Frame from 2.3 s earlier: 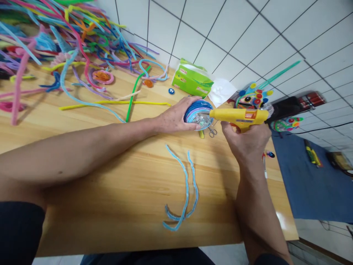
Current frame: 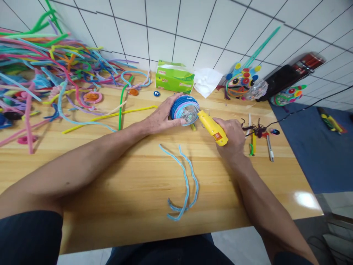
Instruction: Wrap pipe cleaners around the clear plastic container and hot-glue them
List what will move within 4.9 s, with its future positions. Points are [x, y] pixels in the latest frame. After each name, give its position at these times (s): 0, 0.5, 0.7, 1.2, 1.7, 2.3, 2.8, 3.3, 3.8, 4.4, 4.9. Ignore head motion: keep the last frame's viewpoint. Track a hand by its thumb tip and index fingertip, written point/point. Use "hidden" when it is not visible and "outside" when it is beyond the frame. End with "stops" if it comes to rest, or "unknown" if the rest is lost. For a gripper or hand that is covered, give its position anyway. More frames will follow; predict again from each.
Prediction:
yellow hot glue gun: [212, 127] [211, 127] [212, 126] [207, 129] [204, 127] [205, 125] stops

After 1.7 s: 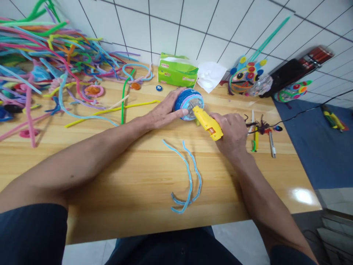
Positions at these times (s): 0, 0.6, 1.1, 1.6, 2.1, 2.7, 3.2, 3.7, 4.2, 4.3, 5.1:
right hand: [212, 123]/[207, 114] [214, 122]/[207, 114] [214, 122]/[207, 116] [214, 123]/[208, 119] [215, 124]/[209, 120] stops

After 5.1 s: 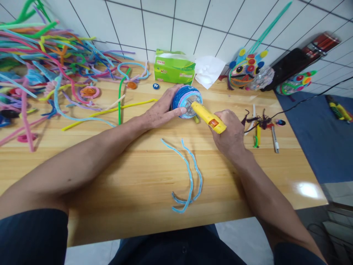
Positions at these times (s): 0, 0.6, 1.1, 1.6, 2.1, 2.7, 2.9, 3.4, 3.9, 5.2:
yellow hot glue gun: [208, 117] [209, 118] [209, 118] [235, 93] [224, 98] stops
light blue pipe cleaner: [201, 177] [201, 177] [201, 177] [201, 177] [201, 177] [201, 177] [201, 177] [201, 177] [215, 174] [240, 153]
light blue pipe cleaner: [191, 174] [191, 174] [191, 174] [191, 174] [191, 174] [191, 174] [191, 174] [191, 174] [191, 174] [201, 159]
left hand: [184, 114]/[186, 87] [184, 114]/[186, 87] [185, 114]/[187, 87] [187, 113]/[187, 88] [187, 112]/[187, 87] [184, 111]/[180, 84] [182, 111]/[179, 85] [174, 104]/[171, 78] [184, 87]/[181, 76] [177, 147]/[175, 150]
right hand: [208, 120]/[209, 119] [209, 120]/[209, 119] [209, 122]/[209, 118] [224, 99]/[223, 101] [224, 104]/[236, 97] [212, 120]/[208, 120] [209, 121]/[205, 121] [191, 141]/[193, 136] [198, 140]/[203, 143] [223, 118]/[215, 127]

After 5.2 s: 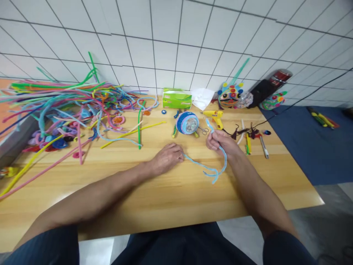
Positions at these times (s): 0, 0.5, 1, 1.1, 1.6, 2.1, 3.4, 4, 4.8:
light blue pipe cleaner: [226, 156] [245, 146] [277, 139] [264, 147] [218, 165] [207, 169] [191, 172] [171, 171] [167, 170]
light blue pipe cleaner: [202, 166] [183, 146] [171, 147] [167, 148] stops
left hand: [182, 158]/[181, 161] [161, 147]/[158, 151] [155, 150]/[152, 151] [162, 150]/[157, 149] [199, 142]/[193, 138] [188, 138]/[181, 139] [187, 138]/[180, 141] [196, 148]/[187, 152] [194, 153]/[184, 155]
right hand: [211, 134]/[209, 140] [244, 119]/[236, 125] [290, 112]/[279, 124] [267, 120]/[257, 127] [202, 141]/[201, 147] [185, 148]/[186, 157] [183, 154]/[187, 161] [188, 144]/[189, 145] [188, 146]/[191, 147]

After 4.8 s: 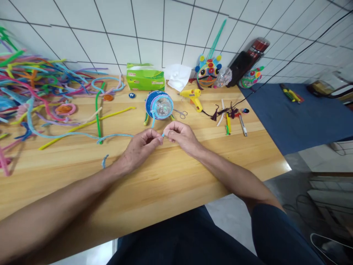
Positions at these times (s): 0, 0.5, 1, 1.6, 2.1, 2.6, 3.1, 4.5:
small metal scissors: [181, 113] [181, 113] [181, 113] [180, 112] [183, 120] [169, 143] [166, 145] [173, 122]
light blue pipe cleaner: [135, 163] [136, 168] [136, 166] [137, 168] [133, 167] [130, 171] [130, 171] [134, 160]
left hand: [168, 139]/[159, 143] [169, 139]/[159, 143] [168, 139]/[160, 144] [167, 136]/[160, 142] [163, 144]/[165, 147] [160, 144]/[159, 149] [160, 143]/[159, 150] [162, 135]/[161, 140]
right hand: [161, 132]/[166, 133] [159, 132]/[164, 132] [161, 131]/[167, 134] [181, 117]/[179, 113] [187, 121]/[186, 122] [176, 147]/[170, 146] [174, 147]/[169, 150] [161, 131]/[166, 133]

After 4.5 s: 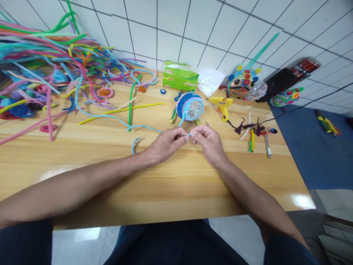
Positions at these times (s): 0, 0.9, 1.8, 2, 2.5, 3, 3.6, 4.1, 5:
light blue pipe cleaner: [157, 155] [162, 156] [163, 162] [170, 159] [174, 156] [177, 155] [190, 141] stops
left hand: [189, 137]/[185, 141] [192, 144]/[189, 146] [195, 141]/[187, 148] [194, 142]/[187, 150] [195, 142]/[185, 152] [194, 144]/[180, 153] [196, 147]/[182, 153] [196, 145]/[185, 153] [197, 149]/[184, 157]
right hand: [189, 132]/[192, 135] [191, 131]/[194, 135] [195, 128]/[192, 134] [200, 125]/[196, 130] [194, 128]/[192, 135] [192, 131]/[191, 139] [194, 128]/[195, 140] [193, 130]/[191, 139] [197, 129]/[192, 138]

